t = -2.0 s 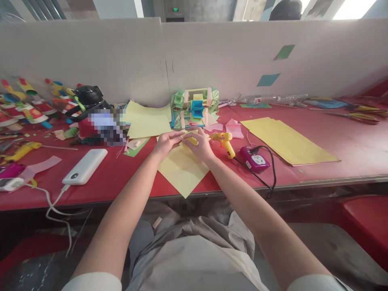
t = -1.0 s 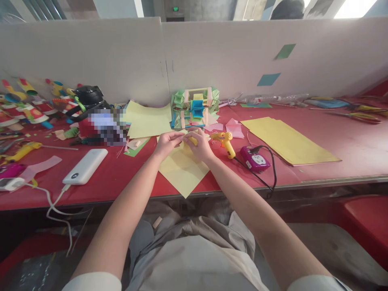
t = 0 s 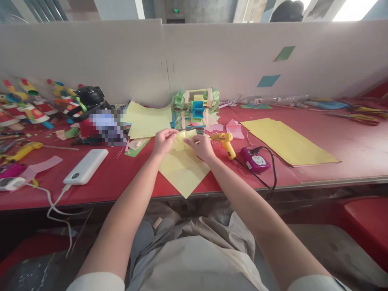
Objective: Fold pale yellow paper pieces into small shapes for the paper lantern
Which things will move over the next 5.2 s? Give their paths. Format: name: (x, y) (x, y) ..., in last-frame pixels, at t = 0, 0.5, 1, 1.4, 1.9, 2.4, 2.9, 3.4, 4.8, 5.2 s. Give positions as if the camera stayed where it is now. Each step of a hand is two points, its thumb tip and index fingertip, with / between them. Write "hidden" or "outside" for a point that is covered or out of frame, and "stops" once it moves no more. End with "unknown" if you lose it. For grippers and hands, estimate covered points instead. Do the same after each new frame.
right hand: (184, 138)/(195, 146) (185, 138)/(191, 140) (187, 135)/(193, 133) (189, 133)/(196, 124) (187, 134)/(188, 136) stops

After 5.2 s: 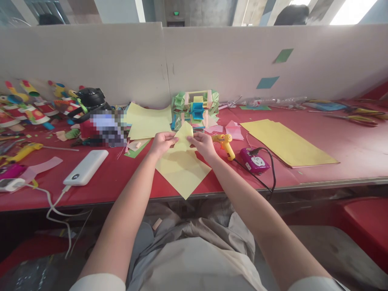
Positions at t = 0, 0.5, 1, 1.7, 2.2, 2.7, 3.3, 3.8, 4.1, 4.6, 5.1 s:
left hand: (182, 139)/(179, 137) (184, 140)/(182, 138) (181, 139)/(180, 137) (185, 141)/(184, 136) (185, 138)/(184, 135) (180, 135)/(179, 133) (179, 133)/(177, 131) (177, 133)/(175, 130) (177, 135)/(175, 130) (179, 138)/(175, 131) (182, 140)/(178, 133)
right hand: (187, 136)/(188, 139) (186, 138)/(186, 143) (187, 136)/(189, 143) (184, 141)/(187, 140) (185, 139)/(189, 140) (185, 142)/(182, 140) (186, 137)/(192, 132) (185, 138)/(187, 136) (186, 138)/(186, 134) (188, 143)/(189, 125) (185, 137)/(185, 137)

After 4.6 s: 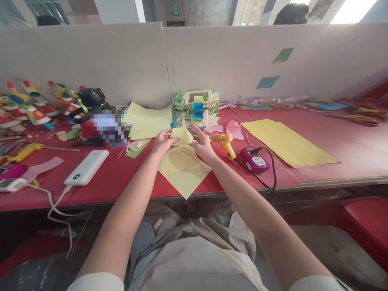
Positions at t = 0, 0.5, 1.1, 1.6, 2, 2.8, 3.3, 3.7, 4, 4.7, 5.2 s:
small pale yellow paper piece: (182, 136) (182, 135) (184, 142) (182, 143) (180, 142) (177, 137) (182, 139) (183, 145) stops
left hand: (180, 138)/(175, 131) (182, 139)/(178, 133) (184, 135)/(183, 137) (180, 133)/(179, 135) (179, 131)/(179, 136) (174, 128)/(173, 132) (176, 133)/(177, 132) (183, 138)/(183, 137) (183, 139)/(181, 138) (185, 140)/(183, 140) (184, 139)/(183, 140)
right hand: (188, 143)/(189, 125) (186, 137)/(186, 137) (186, 138)/(185, 138) (187, 141)/(184, 143) (190, 144)/(186, 147) (184, 140)/(185, 130) (188, 138)/(186, 136) (187, 140)/(182, 140) (190, 133)/(187, 136) (185, 141)/(185, 139) (186, 139)/(185, 140)

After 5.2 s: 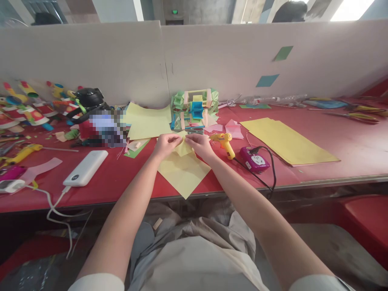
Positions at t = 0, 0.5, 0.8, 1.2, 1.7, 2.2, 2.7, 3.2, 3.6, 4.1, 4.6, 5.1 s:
small pale yellow paper piece: (184, 146) (184, 149) (185, 148) (186, 141) (180, 141) (179, 141) (178, 137) (181, 137) (181, 139) stops
left hand: (184, 138)/(183, 140) (186, 141)/(185, 143) (186, 139)/(186, 141) (184, 138)/(180, 135) (176, 133)/(175, 133) (176, 130)/(174, 132) (175, 129)/(172, 131) (178, 131)/(176, 133) (181, 134)/(178, 132) (184, 141)/(181, 137) (182, 135)/(179, 138) (182, 136)/(179, 139)
right hand: (185, 138)/(184, 140) (184, 137)/(187, 143) (185, 135)/(190, 143) (192, 130)/(195, 138) (186, 137)/(189, 142) (186, 138)/(189, 143) (184, 137)/(188, 143) (182, 138)/(188, 143) (183, 137)/(192, 143) (182, 140)/(191, 145) stops

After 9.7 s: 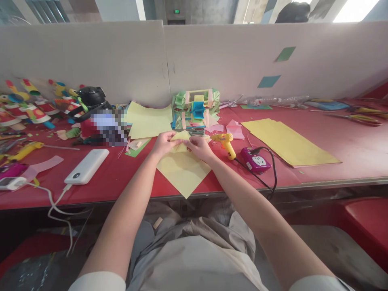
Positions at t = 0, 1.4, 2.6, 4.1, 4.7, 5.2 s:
left hand: (185, 141)/(182, 138) (183, 136)/(181, 137) (178, 133)/(176, 134) (182, 141)/(182, 132) (182, 143)/(182, 132) (181, 144)/(181, 134)
right hand: (183, 140)/(191, 148) (182, 142)/(192, 148) (187, 136)/(188, 140) (187, 138)/(186, 134) (186, 140)/(184, 136) (187, 140)/(184, 138)

